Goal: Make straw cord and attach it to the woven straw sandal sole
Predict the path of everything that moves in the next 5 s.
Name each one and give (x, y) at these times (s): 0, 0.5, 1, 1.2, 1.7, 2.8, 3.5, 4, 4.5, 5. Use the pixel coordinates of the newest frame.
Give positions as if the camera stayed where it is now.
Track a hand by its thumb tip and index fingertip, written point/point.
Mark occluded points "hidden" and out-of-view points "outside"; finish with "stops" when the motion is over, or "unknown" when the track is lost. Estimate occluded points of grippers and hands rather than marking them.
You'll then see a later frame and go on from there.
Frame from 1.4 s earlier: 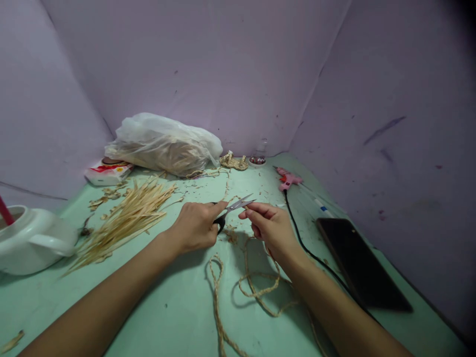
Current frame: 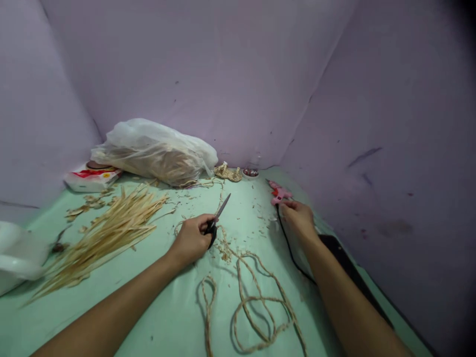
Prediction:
black-handled scissors: (215, 218) (215, 221) (216, 221) (214, 216) (216, 208) (226, 232) stops
twisted straw cord: (253, 296) (247, 276) (247, 276) (240, 266) (252, 283) (258, 290) (260, 290) (262, 292) stops
left hand: (215, 234)/(221, 221) (213, 234)/(220, 220) (214, 233)/(220, 219) (211, 229)/(220, 218) (205, 222)/(218, 207) (214, 245)/(226, 226) (223, 251)/(227, 229) (218, 250)/(226, 228) (222, 251)/(229, 232) (219, 248)/(228, 229)
right hand: (281, 204)/(278, 204) (275, 200)/(278, 204) (275, 198)/(273, 195) (241, 206)/(240, 213) (230, 242)/(227, 241) (246, 230)/(247, 227) (245, 233)/(248, 229) (245, 232)/(244, 225) (244, 233)/(245, 228) (242, 234)/(242, 229)

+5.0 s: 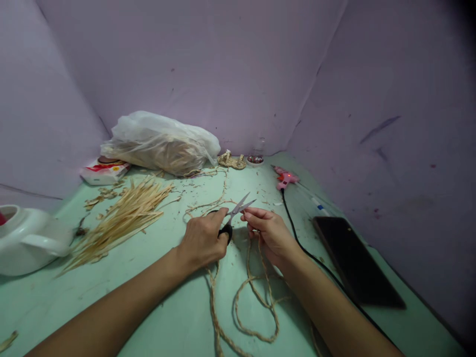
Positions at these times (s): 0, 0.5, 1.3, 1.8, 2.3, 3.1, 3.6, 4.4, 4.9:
black-handled scissors: (231, 215) (212, 201) (200, 194) (190, 192) (200, 195) (227, 216) stops
twisted straw cord: (264, 270) (260, 275) (254, 276) (259, 271) (265, 273) stops
left hand: (221, 230)/(229, 212) (226, 209)/(219, 201) (215, 204)/(206, 191) (204, 196)/(195, 185) (206, 202)/(203, 195) (212, 226)/(227, 209) (211, 226)/(229, 215) (213, 228)/(226, 204) (211, 227)/(225, 207)
right hand: (242, 215)/(242, 211) (239, 215)/(234, 220) (224, 242)/(226, 237) (224, 239)/(230, 236) (228, 232)/(236, 229) (241, 218)/(243, 215) (241, 216)/(245, 215) (246, 208)/(246, 206) (248, 212)/(246, 212)

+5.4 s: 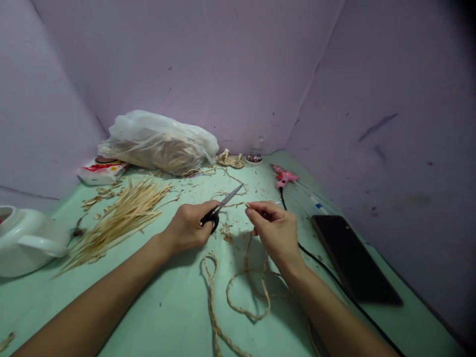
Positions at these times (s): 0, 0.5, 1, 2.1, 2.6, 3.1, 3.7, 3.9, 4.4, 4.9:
black-handled scissors: (218, 208) (226, 215) (225, 217) (224, 213) (226, 216) (217, 204) (212, 211) (198, 202) (192, 187) (199, 191)
twisted straw cord: (264, 270) (263, 270) (262, 270) (262, 271) (263, 271) (262, 271) (260, 265) (257, 264) (242, 270) (256, 268)
left hand: (207, 221)/(222, 212) (212, 229)/(226, 208) (212, 229)/(228, 210) (209, 226)/(227, 214) (213, 227)/(225, 206) (209, 216)/(222, 202) (224, 209)/(221, 211) (212, 204)/(204, 197) (213, 196)/(200, 185) (219, 201)/(205, 188)
right hand: (248, 209)/(245, 206) (249, 210)/(243, 206) (250, 209)/(244, 206) (250, 210)/(244, 207) (245, 212)/(240, 208) (243, 211)/(241, 207) (241, 209)/(238, 208) (231, 220)/(227, 219) (225, 226)/(224, 215) (221, 244)/(213, 246)

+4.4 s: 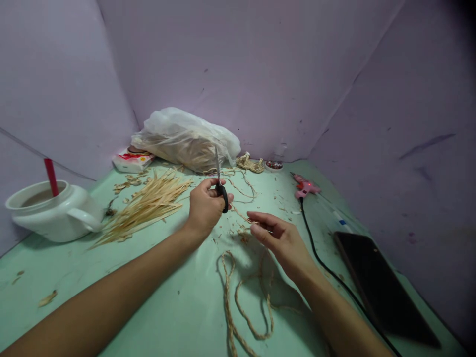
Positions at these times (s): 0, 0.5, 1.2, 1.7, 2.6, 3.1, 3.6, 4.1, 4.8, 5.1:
black-handled scissors: (219, 184) (225, 189) (242, 209) (241, 212) (239, 208) (240, 212) (241, 213) (239, 212) (237, 212) (232, 196)
twisted straw cord: (263, 273) (280, 273) (286, 274) stops
left hand: (239, 196)/(226, 183) (246, 201)/(231, 187) (232, 218)/(243, 206) (225, 217)/(240, 205) (223, 216)/(241, 208) (226, 222)/(241, 207) (226, 221)/(244, 215) (224, 219)/(240, 204) (223, 218)/(241, 208) (227, 208)/(238, 199)
right hand: (249, 226)/(246, 216) (246, 243)/(236, 244) (262, 216)/(260, 211) (264, 216)/(264, 210) (263, 216)/(266, 211) (257, 221)/(259, 213) (257, 221)/(253, 210) (260, 219)/(259, 206) stops

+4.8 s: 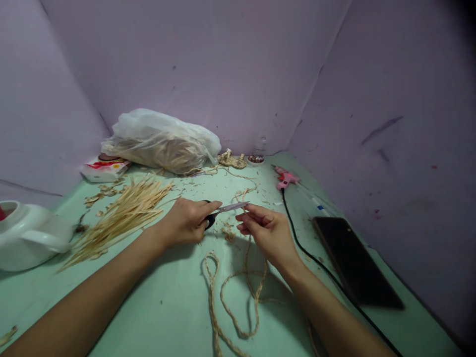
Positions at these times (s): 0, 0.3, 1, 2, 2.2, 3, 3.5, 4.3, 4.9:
black-handled scissors: (218, 211) (211, 197) (209, 200) (217, 197) (228, 213) (229, 217) (225, 209) (208, 197) (225, 215)
twisted straw cord: (265, 271) (265, 271) (246, 279) (255, 270) (258, 270) (259, 272) (258, 272) (245, 278) (262, 272)
left hand: (204, 220)/(222, 207) (207, 209)/(217, 198) (221, 207)/(218, 201) (226, 211)/(223, 199) (218, 227)/(229, 207) (216, 231)/(228, 214) (217, 224)/(227, 217) (221, 207)/(213, 195) (215, 229)/(225, 206)
right hand: (239, 215)/(237, 207) (238, 215)/(236, 205) (226, 243)/(212, 236) (233, 217)/(237, 221) (239, 211)/(244, 212) (245, 208)/(247, 211) (246, 208)/(249, 209) (221, 230)/(221, 231) (244, 209)/(247, 209)

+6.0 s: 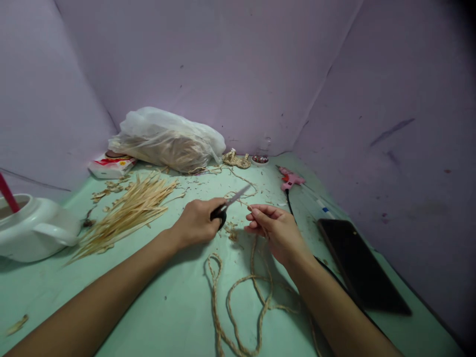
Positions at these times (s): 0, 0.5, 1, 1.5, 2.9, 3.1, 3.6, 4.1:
black-handled scissors: (226, 205) (228, 210) (229, 215) (229, 214) (222, 197) (216, 192) (213, 198) (212, 200)
twisted straw cord: (266, 272) (259, 268) (259, 269) (259, 269) (259, 270) (259, 270) (259, 272) (254, 276)
left hand: (217, 218)/(230, 211) (218, 223)/(229, 208) (216, 227)/(229, 206) (212, 226)/(232, 211) (215, 211)/(224, 199) (215, 208)/(221, 195) (227, 204)/(219, 192) (222, 203)/(221, 197)
right hand: (248, 208)/(250, 208) (250, 220)/(246, 209) (251, 220)/(249, 207) (251, 220)/(252, 209) (250, 220)/(248, 207) (252, 219)/(249, 207) (244, 211)/(243, 211) (230, 227)/(221, 243)

